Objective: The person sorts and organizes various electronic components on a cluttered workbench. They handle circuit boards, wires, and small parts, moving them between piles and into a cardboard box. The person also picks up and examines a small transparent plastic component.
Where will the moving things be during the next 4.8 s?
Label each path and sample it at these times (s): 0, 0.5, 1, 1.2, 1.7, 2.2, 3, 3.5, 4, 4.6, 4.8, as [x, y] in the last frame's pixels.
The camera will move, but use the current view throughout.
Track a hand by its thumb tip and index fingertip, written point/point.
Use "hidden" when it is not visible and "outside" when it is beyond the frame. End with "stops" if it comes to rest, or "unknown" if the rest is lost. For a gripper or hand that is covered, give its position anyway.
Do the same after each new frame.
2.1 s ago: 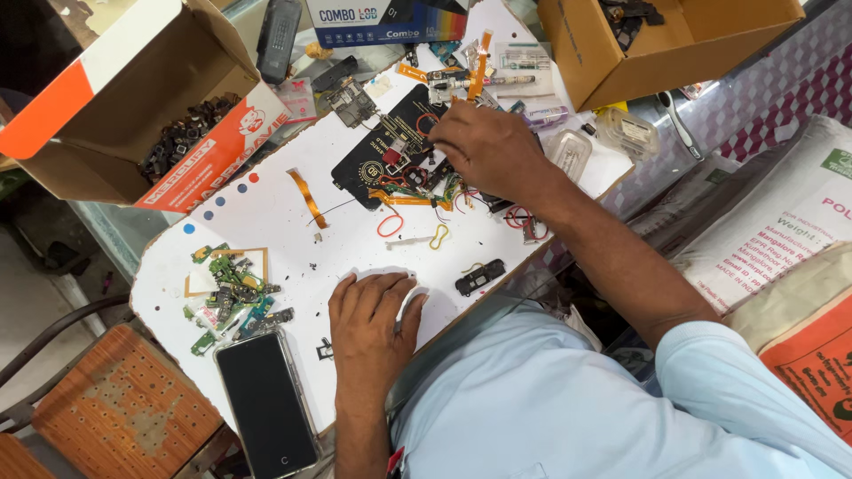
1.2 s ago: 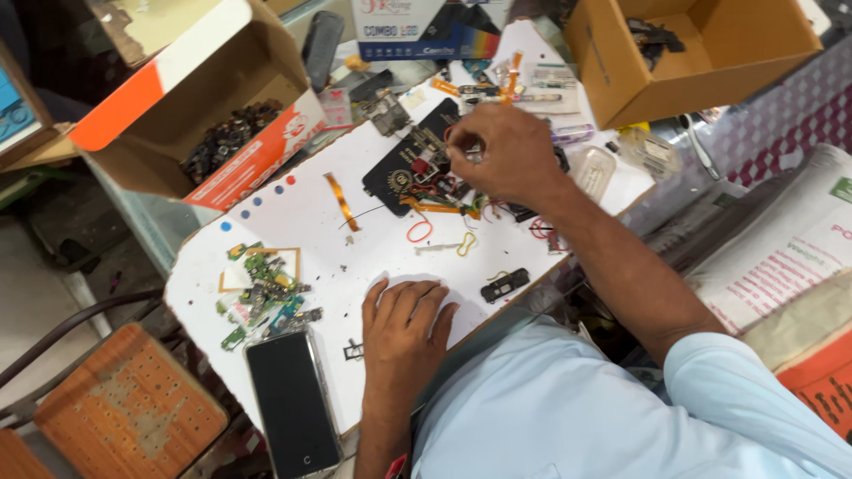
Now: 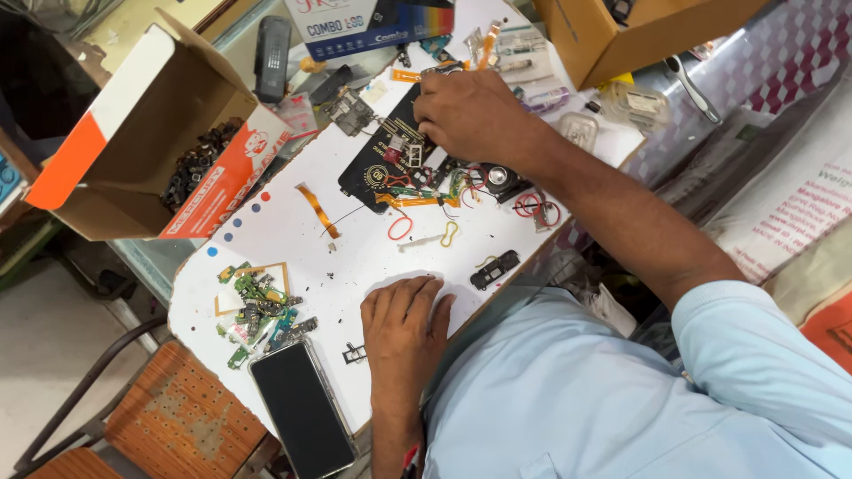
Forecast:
dark circuit board piece: hidden hidden hidden hidden hidden hidden hidden hidden [463, 147] [238, 255] [238, 300]
left hand: [448, 297]/[437, 279] [460, 297]/[450, 282] [451, 280]/[434, 256] [476, 262]/[459, 220] [447, 230]/[439, 224] [451, 223]/[438, 204] [458, 226]/[439, 203] [458, 229]/[438, 204] [458, 214]/[436, 193] [245, 290]/[229, 287] [229, 329]/[215, 324]
right hand: [424, 130]/[429, 125] [433, 168]/[423, 154] [486, 136]/[470, 132] [487, 129]/[472, 124] [498, 135]/[496, 120] [487, 163]/[467, 145] [485, 159]/[481, 145] [484, 157]/[478, 148] [496, 161]/[485, 154] [495, 85]/[484, 65] [485, 125]/[476, 95]

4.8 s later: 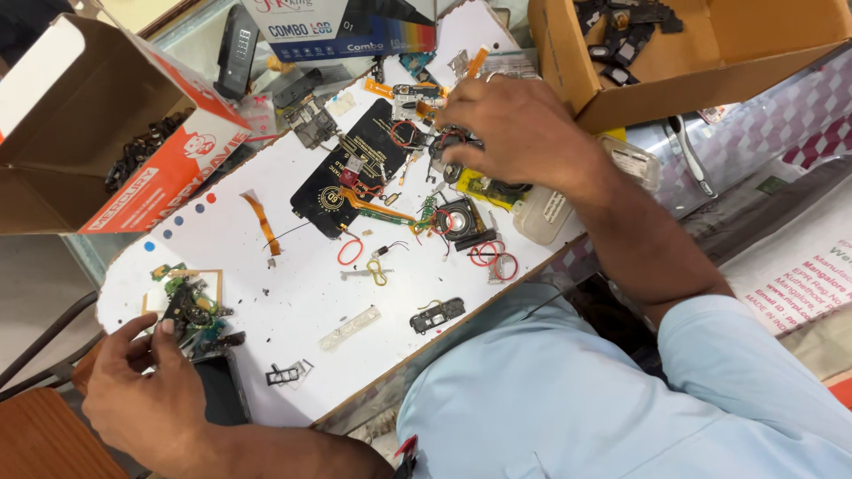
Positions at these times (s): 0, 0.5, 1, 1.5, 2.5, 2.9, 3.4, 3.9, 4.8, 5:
left hand: [168, 335]/[154, 329] [180, 329]/[149, 323] [194, 311]/[148, 300] [331, 270]/[307, 242] [353, 270]/[334, 242] [352, 271]/[335, 243] [354, 274]/[336, 244] [351, 277]/[336, 247] [338, 269]/[323, 241] [342, 263]/[326, 237]
right hand: [449, 159]/[445, 124] [448, 191]/[438, 137] [448, 162]/[444, 137] [447, 167]/[445, 136] [449, 172]/[459, 172] [443, 194]/[426, 180] [445, 161]/[432, 146] [439, 165]/[432, 154] [438, 140]/[423, 115] [435, 146]/[416, 114]

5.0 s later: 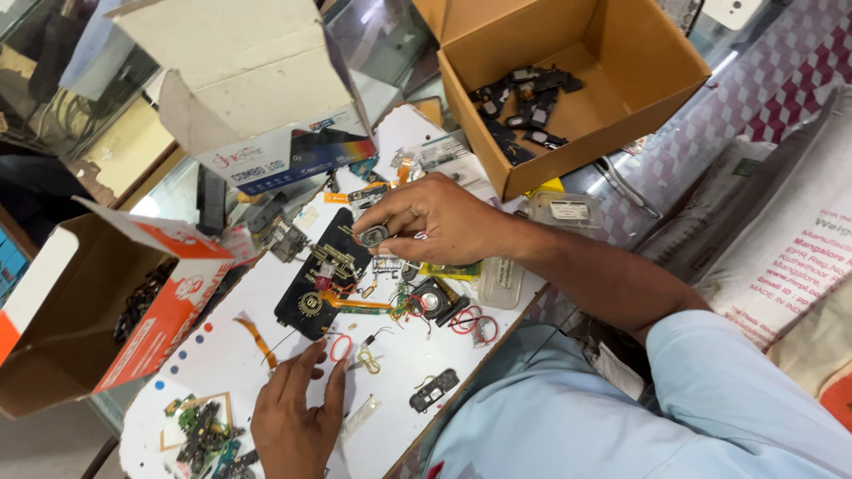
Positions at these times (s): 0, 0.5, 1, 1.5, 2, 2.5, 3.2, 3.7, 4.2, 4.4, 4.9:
brown cardboard box: [566, 90] [566, 90] [580, 101] [562, 119] [558, 112] [551, 116] [539, 116] [528, 117] [528, 113] stops
small oval speaker: [373, 237] [549, 149] hidden hidden hidden hidden hidden hidden hidden hidden hidden
left hand: [340, 363]/[321, 343] [332, 377]/[311, 351] [321, 368]/[292, 343] [311, 373]/[289, 345] [310, 371]/[288, 345] [451, 293]/[460, 266] [536, 100]/[558, 90] [546, 99]/[562, 93] [551, 117]/[576, 81] [554, 128]/[580, 87] [373, 172]/[375, 133]
right hand: [385, 249]/[362, 228] [552, 172]/[529, 131] [654, 184]/[649, 163] [626, 211]/[623, 189] [613, 200]/[612, 182] [604, 209]/[605, 188] [586, 210]/[590, 188] [571, 210]/[578, 189] stops

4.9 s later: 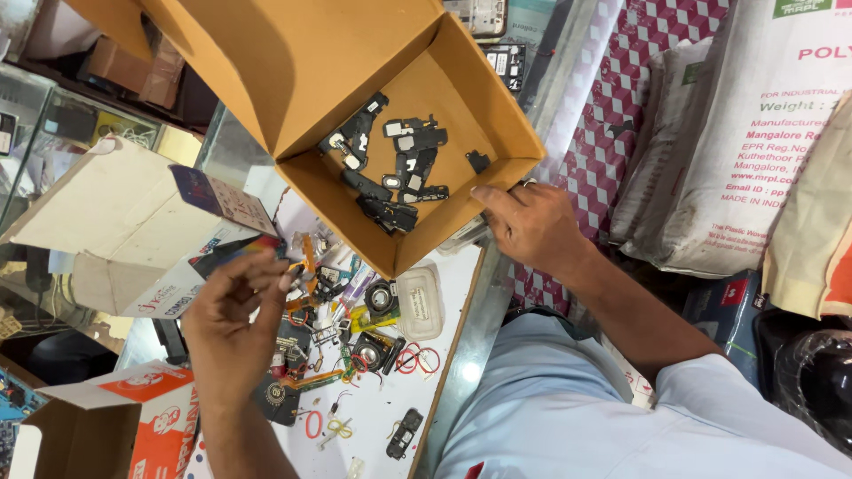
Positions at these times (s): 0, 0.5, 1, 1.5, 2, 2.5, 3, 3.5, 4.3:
brown cardboard box: [410, 141] [415, 139] [420, 119] [360, 115] [346, 105] [328, 99] [345, 104] [363, 87] [382, 100]
small oval speaker: hidden hidden hidden [545, 195] [526, 200] [507, 206] [510, 191] [557, 161] [520, 184]
small clear plastic container with label: [463, 236] [463, 236] [463, 236] [492, 211] [522, 109] [524, 102] stops
left hand: [283, 280]/[268, 253] [372, 248]/[334, 208] [360, 204]/[340, 173] [300, 191]/[304, 173] [292, 183]/[301, 175] [266, 172]/[277, 164] [275, 184]/[289, 174] [299, 153]/[309, 148] [333, 166]/[316, 149]
right hand: [490, 210]/[480, 192] [499, 200]/[488, 185] [518, 181]/[524, 137] [522, 241]/[506, 183] [520, 142]/[552, 88] [478, 223]/[476, 187] [484, 202]/[482, 191] [562, 173]/[532, 129] [522, 199]/[497, 163]

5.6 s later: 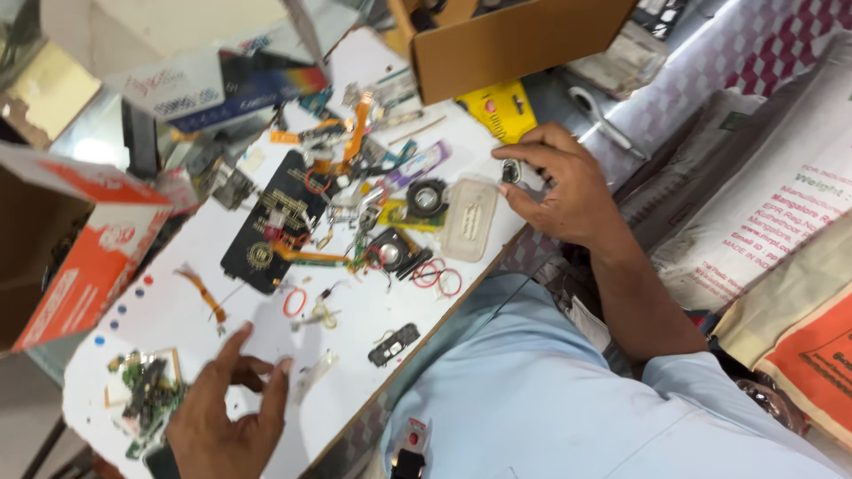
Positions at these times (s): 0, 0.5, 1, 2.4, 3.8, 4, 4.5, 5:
flat translucent plastic lid: [469, 220] [452, 237] [457, 229] stops
square black speaker with silver cone: [391, 250] [391, 250] [390, 261] [342, 309] [326, 319] [311, 322] [316, 313] [320, 316]
round black speaker: [426, 198] [426, 198] [426, 198] [426, 198] [426, 175] [429, 163] [542, 95] [549, 88]
left hand: [282, 362]/[244, 328] [391, 365]/[364, 333] [402, 364]/[386, 341] [357, 324]/[336, 296] [340, 320]/[325, 311] [329, 321]/[314, 311] [339, 336]/[312, 311] [338, 341]/[316, 312]
right hand: [507, 192]/[502, 155] [463, 240]/[450, 199] [416, 268]/[386, 253] [383, 316]/[368, 312] [430, 180]/[416, 148] [460, 134]/[414, 140] [534, 116]/[547, 69] [524, 115]/[536, 87]

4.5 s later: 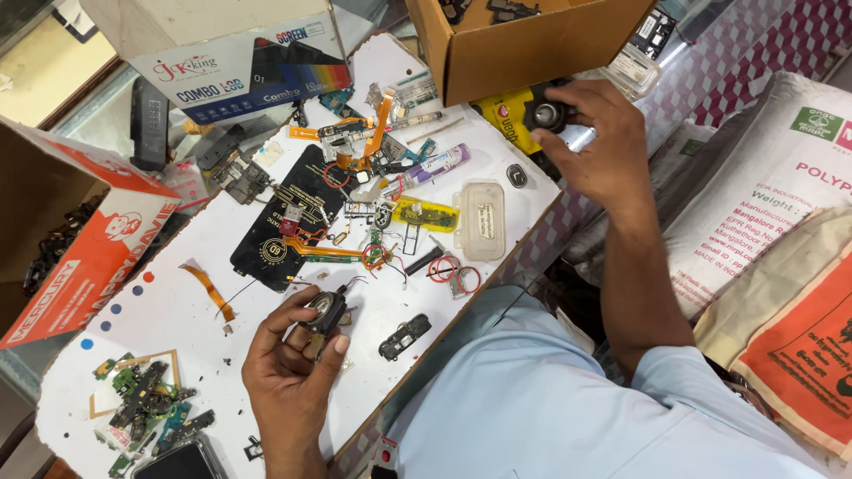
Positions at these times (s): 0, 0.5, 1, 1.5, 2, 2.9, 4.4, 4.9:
square black speaker with silver cone: [325, 313] [331, 315] [418, 315] [539, 173] [535, 174] [526, 175] [526, 175] hidden
yellow translucent plastic piece: [426, 214] [426, 214] [426, 214] [426, 214] [426, 214] [422, 227] [504, 66] [510, 12]
left hand: [342, 340]/[314, 313] [343, 344]/[321, 313] [395, 341]/[340, 288] [386, 334]/[359, 291] [384, 334]/[360, 293] [380, 334]/[354, 296] [359, 333]/[328, 298] [340, 329]/[334, 318]
right hand: [536, 132]/[551, 90] [530, 130]/[543, 105] [414, 341]/[396, 302] [527, 171]/[528, 149] [447, 241]/[455, 198] [445, 202]/[428, 192] [547, 80]/[553, 73] [469, 126]/[457, 106]

